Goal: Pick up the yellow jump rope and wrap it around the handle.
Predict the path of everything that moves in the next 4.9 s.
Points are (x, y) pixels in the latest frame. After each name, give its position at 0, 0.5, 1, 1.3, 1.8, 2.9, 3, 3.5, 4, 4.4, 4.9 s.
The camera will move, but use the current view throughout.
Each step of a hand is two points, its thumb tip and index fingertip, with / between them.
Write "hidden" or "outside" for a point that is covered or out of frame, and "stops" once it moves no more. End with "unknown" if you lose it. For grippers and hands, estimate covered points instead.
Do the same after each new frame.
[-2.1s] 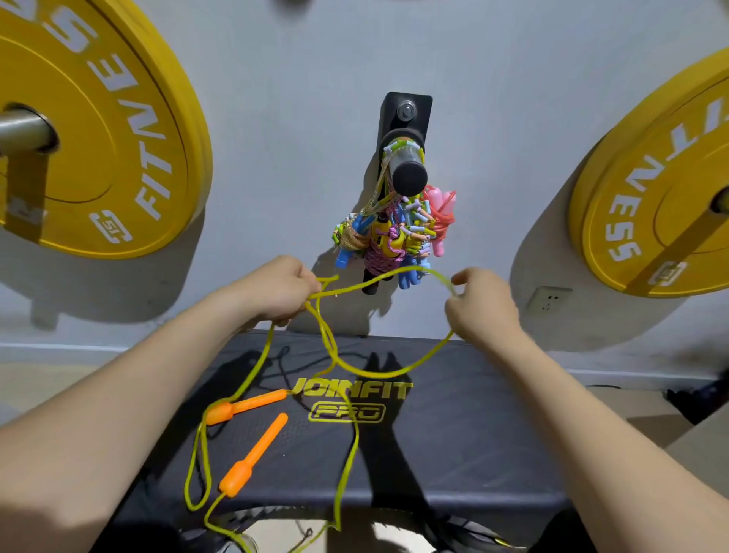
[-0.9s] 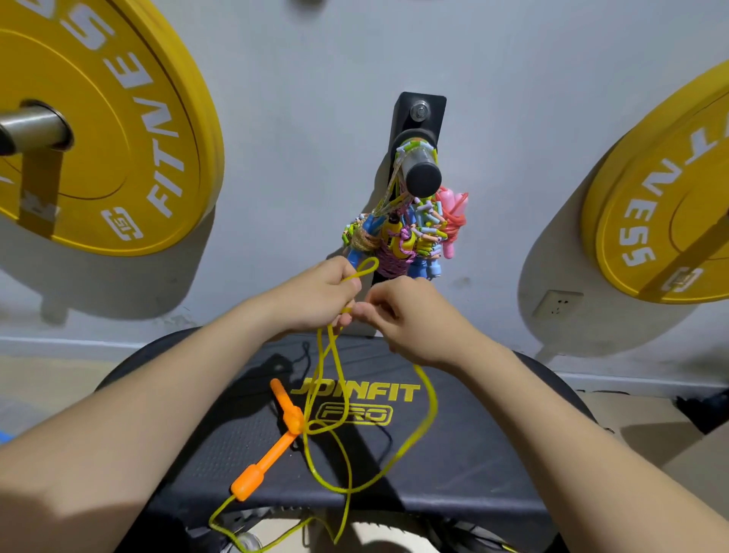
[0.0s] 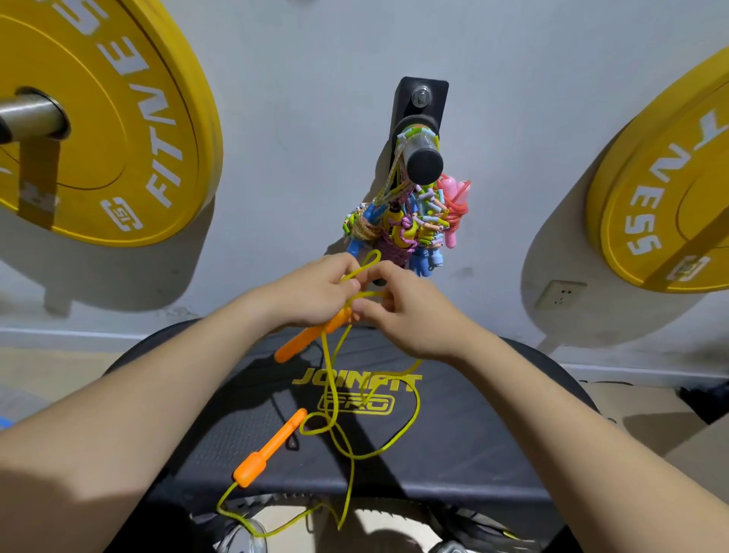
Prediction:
yellow jump rope with orange handles: (330, 371) (331, 387) (337, 404) (340, 424) (366, 334) (387, 282) (386, 286) (396, 284) (368, 228) (379, 232) (386, 276)
left hand: (359, 279)/(360, 288) (298, 278)/(292, 268) (275, 466)/(288, 420) (318, 418)/(305, 447) (360, 338)/(372, 323) (392, 309)/(379, 279) (398, 317)/(386, 285) (392, 301)/(385, 299) (353, 252)/(347, 254) (369, 256)/(364, 259) (383, 293)/(377, 291)
right hand: (359, 298)/(363, 288) (383, 308)/(402, 318) (364, 355)/(381, 357) (359, 388)/(386, 367) (398, 301)/(403, 310) (416, 249)/(416, 256) (405, 254)/(406, 244) (421, 236)/(417, 237) (421, 292)/(431, 302) (417, 264)/(407, 299) (416, 237)/(409, 245)

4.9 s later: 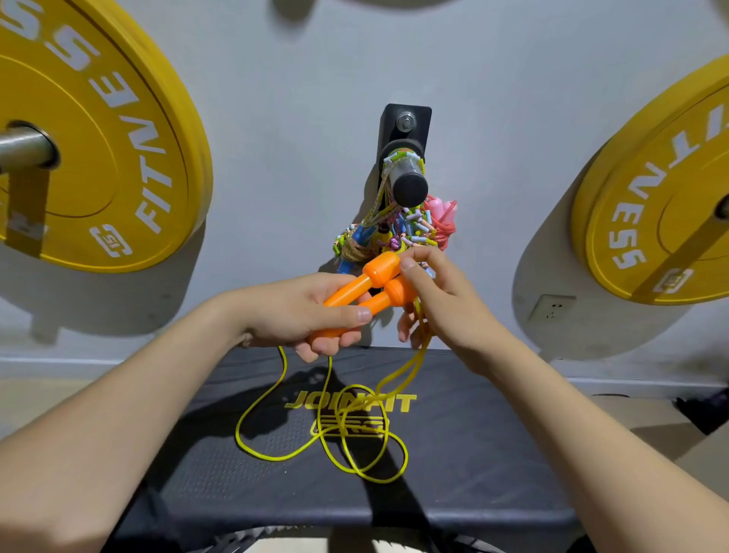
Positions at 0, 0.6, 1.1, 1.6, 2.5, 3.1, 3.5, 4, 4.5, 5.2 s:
yellow jump rope with orange handles: (374, 300) (385, 299) (362, 236) (373, 302) (402, 307) (365, 299) (403, 366) (413, 369) (381, 274) (415, 298)
left hand: (371, 317)/(365, 315) (372, 314)/(362, 315) (352, 248)/(357, 265) (361, 364)/(346, 319) (391, 311)/(388, 324) (358, 297)/(357, 292) (395, 357)/(382, 372) (398, 371)/(396, 373) (365, 266)/(354, 276) (386, 308)/(406, 278)
right hand: (402, 261)/(396, 268) (417, 258)/(410, 281) (411, 303)/(391, 333) (377, 332)/(379, 344) (414, 313)/(424, 331) (372, 322)/(399, 330) (388, 305)/(406, 304) (395, 309)/(406, 310) (380, 334)/(372, 344) (430, 279)/(431, 291)

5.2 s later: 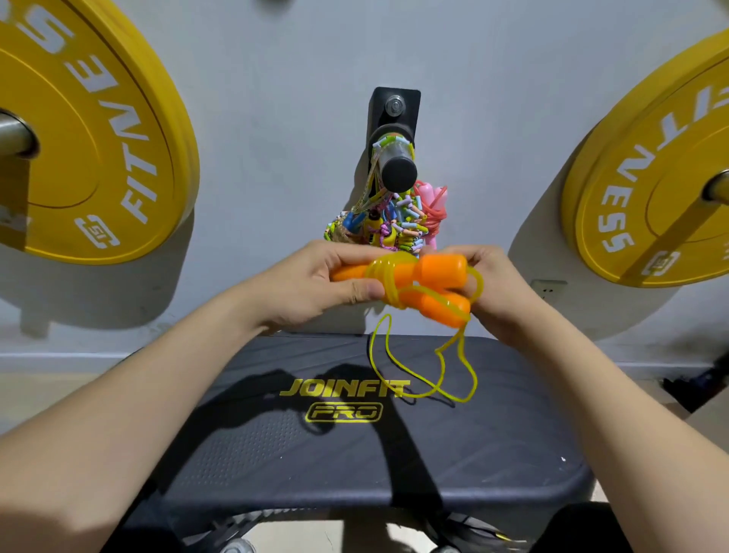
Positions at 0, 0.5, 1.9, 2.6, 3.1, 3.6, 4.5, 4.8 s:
yellow jump rope with orange handles: (404, 283) (374, 274) (389, 305) (370, 258) (388, 317) (378, 234) (366, 257) (355, 261)
left hand: (375, 293)/(395, 263) (367, 280)/(370, 267) (369, 305)/(390, 288) (359, 258)/(350, 269) (367, 313)/(378, 312) (347, 238)/(361, 228) (384, 267)/(371, 248) (379, 278)/(360, 253)
right hand: (420, 264)/(421, 275) (372, 324)/(408, 336) (387, 271)/(405, 275) (357, 318)/(384, 329) (385, 275)/(404, 285) (402, 272)/(411, 279) (399, 279)/(397, 274) (403, 289)/(378, 276)

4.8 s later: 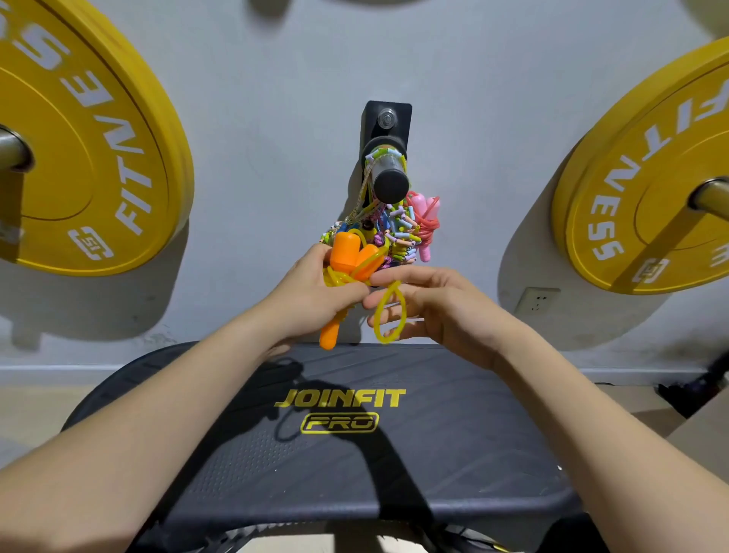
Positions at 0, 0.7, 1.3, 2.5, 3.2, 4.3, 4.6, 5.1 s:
yellow jump rope with orange handles: (349, 271) (363, 280) (348, 263) (361, 297) (352, 331) (372, 332) (346, 284) (347, 261)
left hand: (372, 289)/(354, 263) (394, 284)/(370, 250) (377, 255)/(355, 241) (373, 320)/(380, 285) (378, 340)/(387, 287) (375, 287)/(373, 294) (346, 220)/(357, 218) (350, 192)/(358, 188)
right hand: (396, 300)/(371, 287) (412, 232)/(399, 271) (387, 251)/(387, 281) (384, 268)/(380, 267) (397, 231)/(391, 244) (406, 211)/(388, 221) (411, 197)/(398, 204) (414, 177)/(408, 178)

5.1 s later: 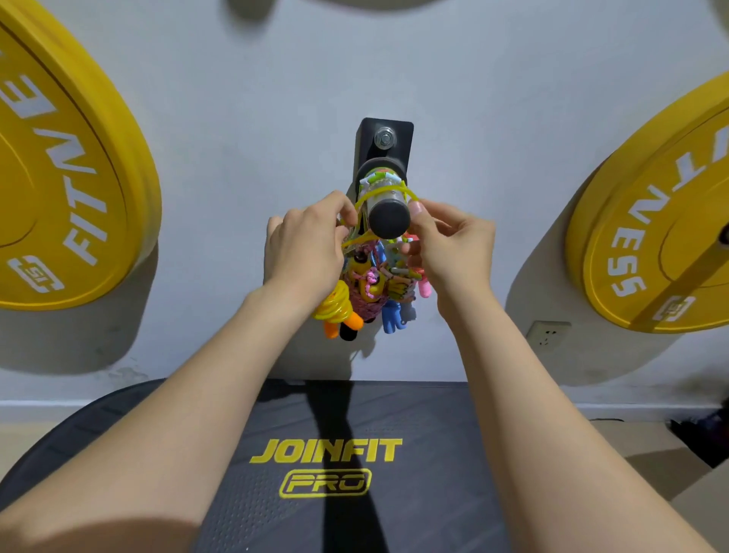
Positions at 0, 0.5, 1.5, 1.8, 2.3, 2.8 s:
yellow jump rope with orange handles: (336, 303) (360, 312) (314, 229) (313, 231) (316, 221) (305, 226)
left hand: (341, 222)/(350, 219) (346, 261)/(365, 203) (314, 249)/(326, 222) (361, 244)/(362, 191) (344, 236)/(358, 177) (348, 226)/(367, 177)
right hand: (416, 207)/(409, 208) (409, 196)/(392, 186) (396, 264)/(413, 219) (370, 262)/(418, 208) (406, 225)/(411, 187) (414, 181)/(408, 188)

